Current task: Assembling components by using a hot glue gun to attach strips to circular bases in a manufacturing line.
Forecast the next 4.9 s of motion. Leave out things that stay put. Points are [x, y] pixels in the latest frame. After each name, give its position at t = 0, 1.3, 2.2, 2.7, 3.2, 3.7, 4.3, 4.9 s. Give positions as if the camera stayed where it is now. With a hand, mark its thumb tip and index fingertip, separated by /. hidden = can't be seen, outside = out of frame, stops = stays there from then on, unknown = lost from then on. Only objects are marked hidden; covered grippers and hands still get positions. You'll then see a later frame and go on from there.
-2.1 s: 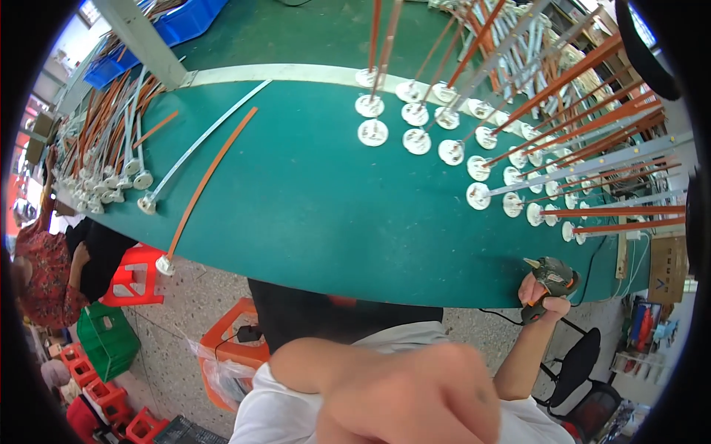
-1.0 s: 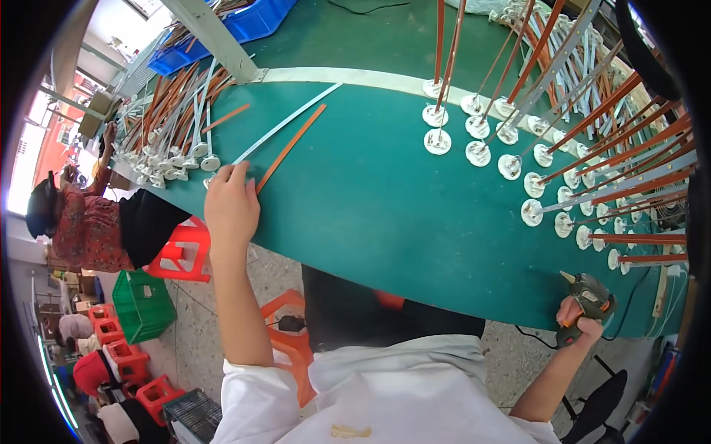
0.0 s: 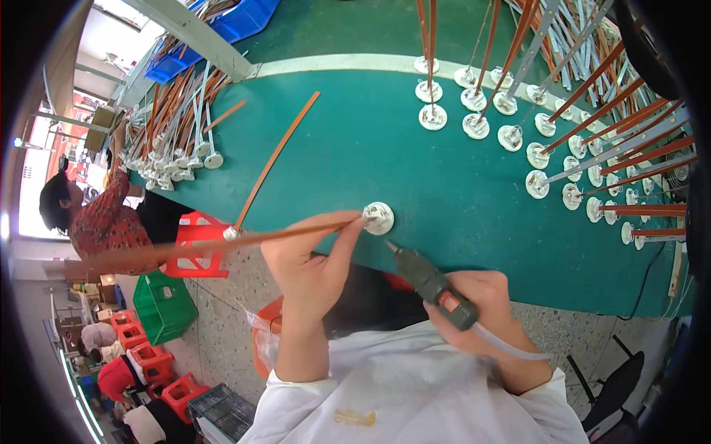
dark green hot glue gun: [433, 286] [427, 269] [422, 271] [425, 270] [422, 268] [421, 268] [432, 268] [415, 273]
orange-backed LED strip with round white base: [239, 242] [243, 181] [250, 169] [263, 165] [277, 190] [273, 206] [284, 142] [250, 161]
left hand: [354, 219]/[351, 211] [364, 217]/[365, 214] [365, 216]/[366, 214] [368, 217]/[369, 217] [368, 218]/[370, 214] [366, 226]/[374, 216] [365, 216]/[359, 215] [362, 217]/[356, 217]
right hand: [436, 306]/[445, 300] [427, 285]/[438, 285] [425, 287]/[438, 290] [429, 284]/[441, 288] [425, 281]/[441, 288] [427, 283]/[442, 290] [430, 285]/[444, 287] [421, 286]/[439, 289]

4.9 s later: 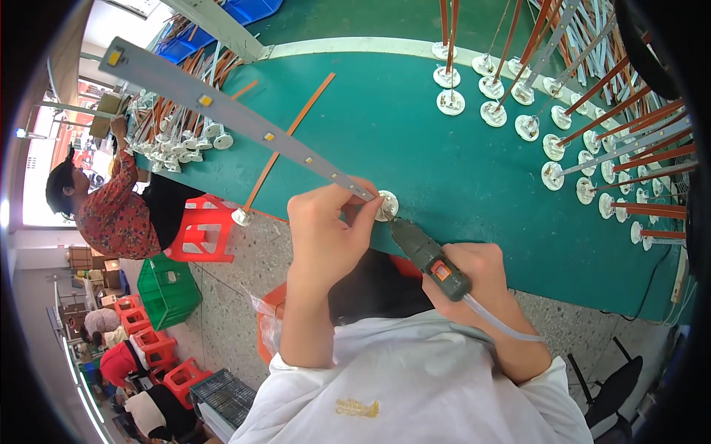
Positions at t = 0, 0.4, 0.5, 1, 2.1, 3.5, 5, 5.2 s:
dark green hot glue gun: [430, 259] [426, 260] [427, 260] [421, 262] [420, 261] [576, 269] [566, 270] [537, 273]
orange-backed LED strip with round white base: [264, 135] [263, 136] [261, 128] [266, 140] [266, 133] [538, 46] [591, 128] [591, 128]
orange-backed LED strip with round white base: [281, 145] [281, 145] [281, 145] [281, 145] [281, 145] [281, 145] [213, 135] [190, 128]
left hand: [378, 199]/[372, 199] [377, 198]/[372, 197] [377, 197]/[372, 198] [378, 197]/[373, 198] [375, 197]/[371, 196] [531, 153]/[526, 148] [240, 184]/[235, 180] [240, 182]/[235, 174]
right hand: [435, 273]/[453, 276] [433, 273]/[450, 278] [432, 273]/[450, 278] [428, 275]/[441, 275] [425, 287]/[441, 276] [568, 303]/[564, 267] [561, 304]/[560, 272] [528, 306]/[526, 287]

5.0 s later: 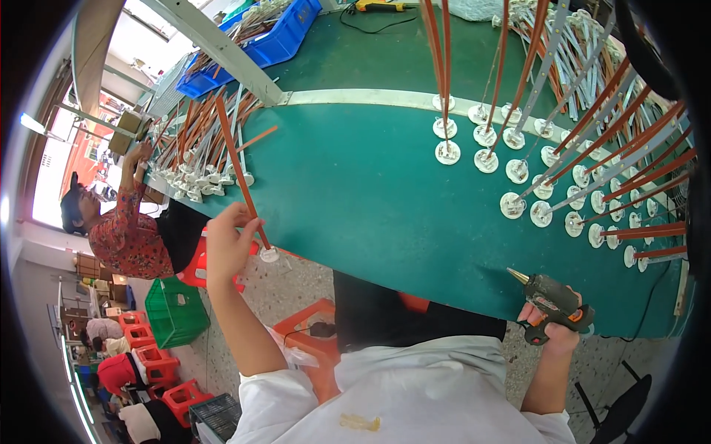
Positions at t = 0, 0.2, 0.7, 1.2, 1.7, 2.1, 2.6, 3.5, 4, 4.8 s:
dark green hot glue gun: [554, 301] [525, 305] [441, 326] [415, 296] [407, 283] [408, 279] [406, 281] [402, 283] stops
orange-backed LED strip with round white base: [239, 173] [220, 166] [256, 227] [249, 218] [240, 248] [243, 248] [252, 209] [243, 210] [244, 202] [249, 209]
left hand: [262, 220]/[257, 216] [264, 220]/[259, 212] [343, 253]/[349, 245] [341, 233]/[337, 227] [357, 235]/[349, 230] stops
right hand: [550, 332]/[549, 303] [517, 334]/[515, 317] [446, 343]/[447, 324] [419, 308]/[426, 303] [405, 294]/[419, 295] [403, 292]/[420, 294] unknown

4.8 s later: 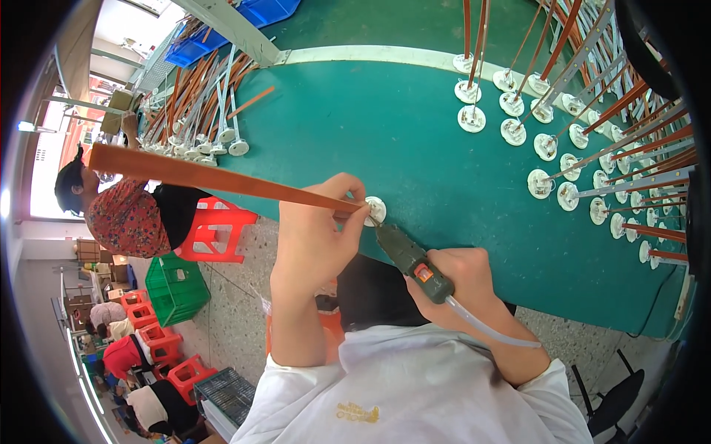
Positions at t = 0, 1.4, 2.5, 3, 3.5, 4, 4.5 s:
orange-backed LED strip with round white base: [239, 183] [253, 171] [258, 177] [262, 153] [271, 252] [263, 251] [256, 180]
left hand: [367, 208]/[360, 201] [351, 204]/[359, 197] [354, 202]/[360, 198] [354, 201]/[361, 196] [372, 212]/[377, 201] [373, 202]/[374, 176] [381, 188]/[387, 168]

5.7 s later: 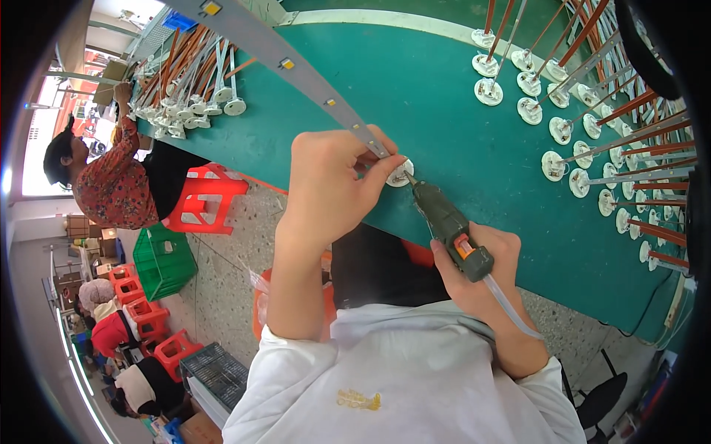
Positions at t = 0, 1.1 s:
orange-backed LED strip with round white base: [304, 80] [359, 78]

